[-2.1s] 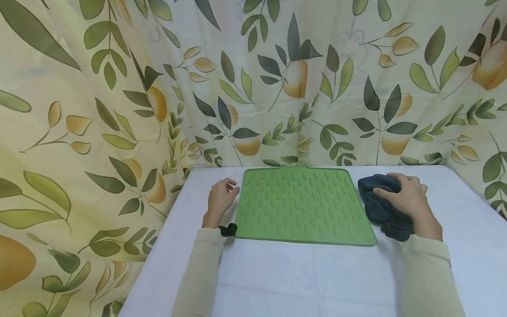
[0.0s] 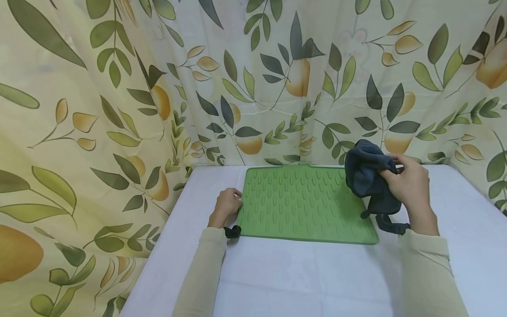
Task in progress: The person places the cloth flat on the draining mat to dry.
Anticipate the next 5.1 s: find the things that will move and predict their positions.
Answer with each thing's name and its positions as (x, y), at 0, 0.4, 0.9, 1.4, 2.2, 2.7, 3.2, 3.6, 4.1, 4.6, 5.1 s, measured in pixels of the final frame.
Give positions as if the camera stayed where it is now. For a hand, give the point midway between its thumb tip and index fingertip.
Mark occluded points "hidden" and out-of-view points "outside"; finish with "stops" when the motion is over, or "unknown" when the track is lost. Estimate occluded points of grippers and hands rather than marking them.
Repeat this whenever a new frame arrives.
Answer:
dark blue cloth: (371, 177) (353, 175) (333, 178) (318, 183) (310, 195) (308, 198) stops
left hand: (251, 199) (250, 199) (249, 199) (249, 199) (250, 199) (250, 199) (250, 198) (265, 192) (290, 191) (293, 194) (284, 187)
right hand: (392, 161) (373, 161) (350, 164) (334, 170) (323, 184) (319, 193) (316, 195) (331, 184) (337, 198) (336, 201) (343, 191)

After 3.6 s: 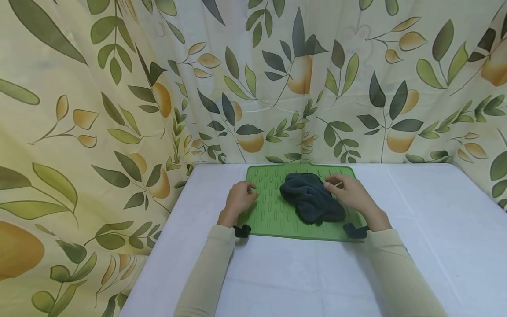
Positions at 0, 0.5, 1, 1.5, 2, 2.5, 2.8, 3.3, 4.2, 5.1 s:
left hand: (266, 190) (292, 189) (294, 193) (286, 185) (289, 188) (300, 213) (304, 216) (302, 213) (295, 207) (270, 193)
right hand: (333, 183) (338, 197) (338, 200) (345, 190) (346, 187) (351, 206) (351, 206) (353, 203) (354, 201) (363, 198)

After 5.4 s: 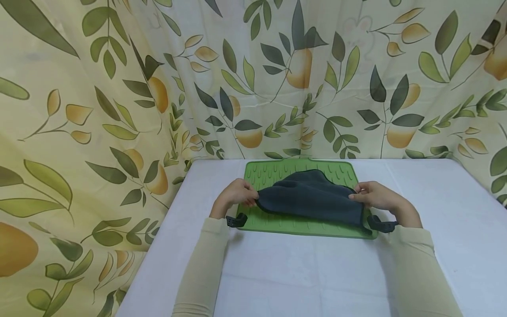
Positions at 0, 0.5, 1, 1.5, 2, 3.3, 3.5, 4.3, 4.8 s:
left hand: (267, 198) (264, 209) (266, 206) (268, 188) (272, 185) (281, 181) (284, 175) (285, 172) (281, 170)
right hand: (360, 197) (358, 199) (359, 200) (358, 186) (343, 182) (341, 183) (345, 178) (359, 180) (358, 183)

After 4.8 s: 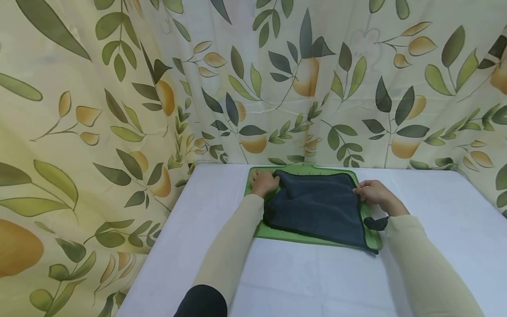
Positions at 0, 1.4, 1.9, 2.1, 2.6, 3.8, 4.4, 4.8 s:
dark blue cloth: (316, 206) (310, 196) (310, 199) stops
left hand: (285, 175) (277, 165) (276, 174) (276, 178) (276, 195) (273, 210) (272, 214) (272, 218)
right hand: (362, 192) (359, 176) (354, 182) (356, 186) (360, 206) (364, 214) (363, 221) (362, 223)

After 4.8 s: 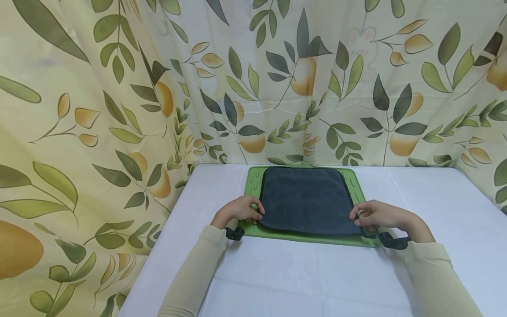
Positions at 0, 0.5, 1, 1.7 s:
left hand: (271, 217) (273, 209) stops
right hand: (361, 221) (361, 212) (354, 211) (356, 215)

